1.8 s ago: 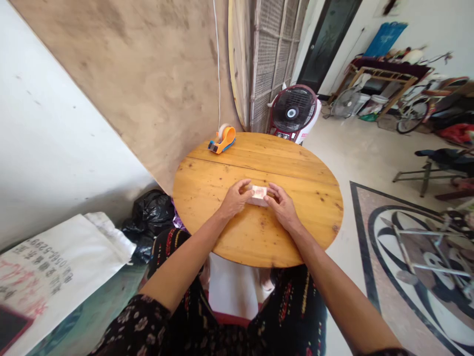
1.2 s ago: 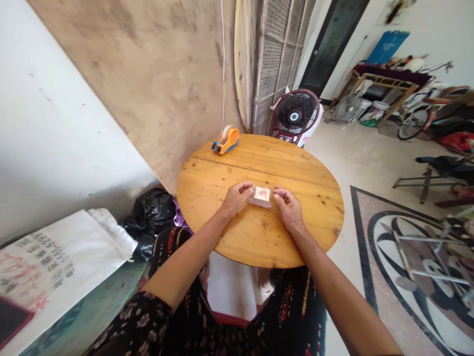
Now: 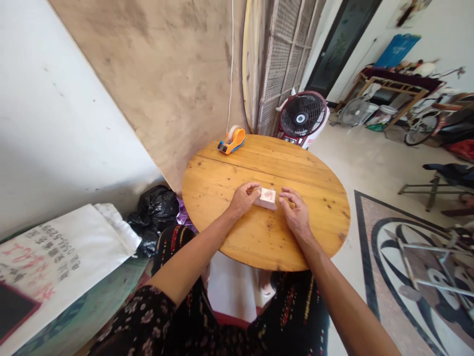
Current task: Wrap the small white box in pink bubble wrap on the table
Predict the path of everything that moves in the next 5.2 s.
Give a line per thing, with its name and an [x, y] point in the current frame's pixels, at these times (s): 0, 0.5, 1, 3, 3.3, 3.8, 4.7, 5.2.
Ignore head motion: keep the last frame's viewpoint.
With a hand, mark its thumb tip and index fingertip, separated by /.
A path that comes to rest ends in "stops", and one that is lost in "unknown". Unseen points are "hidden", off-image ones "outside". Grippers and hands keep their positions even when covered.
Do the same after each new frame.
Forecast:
small white box: [267, 197] [266, 198] [264, 198] [267, 203] [266, 206] [266, 207] [269, 200] [269, 201]
pink bubble wrap sheet: [266, 200] [266, 200] [265, 200] [271, 192] [272, 191] [272, 192] stops
left hand: [260, 191]/[261, 186] [262, 193]/[263, 187] [262, 193]/[263, 187] [271, 204]/[268, 179] [263, 187]/[263, 177] [260, 187]/[261, 179] [263, 197]/[264, 182] [262, 197]/[263, 180]
right hand: [281, 199]/[278, 196] [272, 196]/[269, 195] [269, 192]/[268, 197] [287, 164]/[286, 166] [289, 156]/[288, 158] [290, 155]/[288, 157] [281, 165]/[281, 167] [302, 185]/[302, 184]

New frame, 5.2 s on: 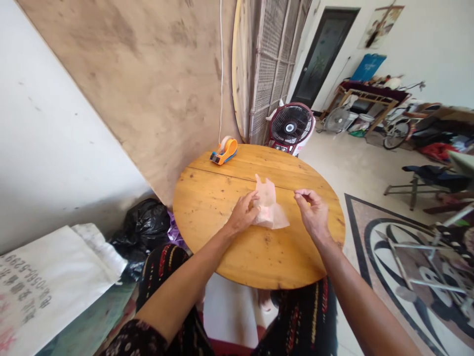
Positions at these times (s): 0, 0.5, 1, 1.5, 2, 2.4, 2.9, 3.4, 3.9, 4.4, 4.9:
pink bubble wrap sheet: [269, 206] [261, 205] [262, 211] [265, 210] [260, 207] [262, 211] [266, 222] [262, 227] [259, 228] [266, 224] [264, 225]
left hand: [257, 208]/[258, 191] [251, 198]/[250, 190] [251, 203]/[253, 195] [244, 205]/[249, 192] [242, 202]/[244, 191] [250, 205]/[254, 202] [250, 208]/[257, 205] [250, 208]/[256, 211] [252, 211]/[252, 215] [257, 218]/[258, 219] [248, 210]/[253, 208]
right hand: [297, 195]/[296, 194] [286, 211]/[280, 208] [276, 213]/[274, 209] [303, 213]/[302, 212] [284, 215]/[281, 206] [287, 223]/[282, 220] [280, 248]/[274, 247] [262, 253]/[247, 253] [280, 231]/[271, 226] [283, 216]/[277, 202] [283, 211]/[278, 202]

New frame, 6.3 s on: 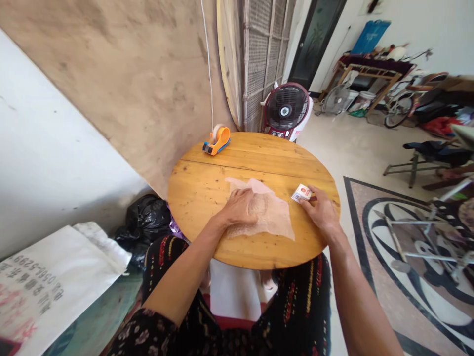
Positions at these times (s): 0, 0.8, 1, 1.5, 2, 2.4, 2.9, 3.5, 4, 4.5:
left hand: [256, 218]/[257, 195] [256, 219]/[259, 188] [255, 218]/[259, 188] [254, 210]/[253, 190] [250, 211]/[253, 191] [252, 194]/[252, 194] [252, 197]/[258, 192] [258, 205]/[258, 192] [257, 207]/[258, 193] [253, 211]/[256, 192]
right hand: [301, 198]/[308, 186] [267, 203]/[259, 190] [269, 194]/[263, 182] [267, 193]/[267, 188] [270, 192]/[270, 191] [270, 191]/[271, 192] [273, 191]/[271, 190] [260, 195]/[258, 189] [268, 190]/[264, 184] [264, 193]/[262, 185]

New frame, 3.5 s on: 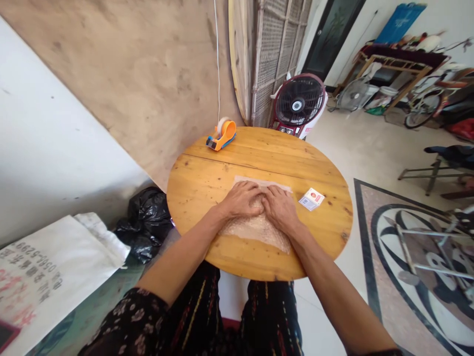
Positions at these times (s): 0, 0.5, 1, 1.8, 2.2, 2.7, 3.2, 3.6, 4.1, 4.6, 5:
left hand: [261, 210]/[263, 195] [260, 211]/[262, 196] [256, 215]/[261, 195] [256, 203]/[259, 194] [254, 206]/[253, 185] [254, 206]/[251, 185] [254, 198]/[252, 192] [259, 212]/[262, 195] stops
right hand: [264, 198]/[262, 191] [274, 193]/[270, 186] [269, 196]/[267, 187] [274, 197]/[269, 186] [274, 197]/[270, 186] [276, 198]/[272, 186] [277, 197]/[272, 187] [277, 198]/[272, 186] [270, 198]/[270, 188] [286, 195]/[283, 188] [270, 209]/[259, 198]

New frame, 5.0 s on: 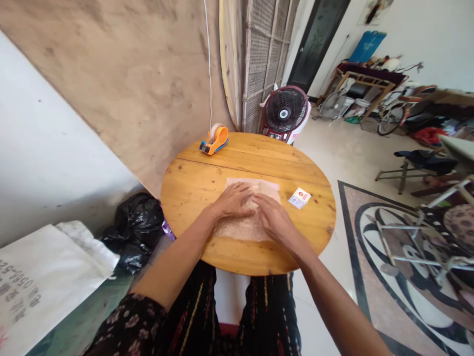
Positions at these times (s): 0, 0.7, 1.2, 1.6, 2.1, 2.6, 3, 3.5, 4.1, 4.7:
left hand: [253, 212]/[254, 193] [250, 204]/[249, 192] [251, 201]/[255, 196] [247, 197]/[245, 191] [249, 202]/[252, 195] [249, 202]/[253, 198] [251, 203]/[254, 200] [253, 211]/[256, 202] [250, 204]/[252, 199] [250, 206]/[252, 198]
right hand: [263, 207]/[252, 198] [256, 191]/[259, 181] stops

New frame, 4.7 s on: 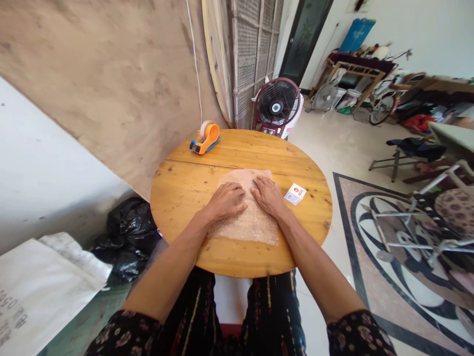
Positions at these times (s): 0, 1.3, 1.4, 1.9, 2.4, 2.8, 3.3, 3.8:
small white box: [295, 194] [295, 194] [295, 194] [294, 193] [298, 190] [236, 239] [257, 197] [251, 196]
pink bubble wrap sheet: [246, 209] [246, 205] [247, 205] [243, 209] [243, 208] [245, 197] [244, 204] [241, 212]
left hand: [245, 205]/[246, 197] [246, 210]/[246, 193] [246, 210]/[246, 193] [246, 210]/[246, 193] [245, 210]/[245, 195] [245, 205]/[250, 191] [245, 210]/[249, 186] [231, 200]/[243, 181]
right hand: [253, 188]/[253, 181] [259, 189]/[257, 179] [261, 189]/[259, 179] [289, 192]/[289, 178] [292, 195]/[296, 181] [237, 251]/[225, 221] [252, 203]/[252, 190] [248, 204]/[244, 188]

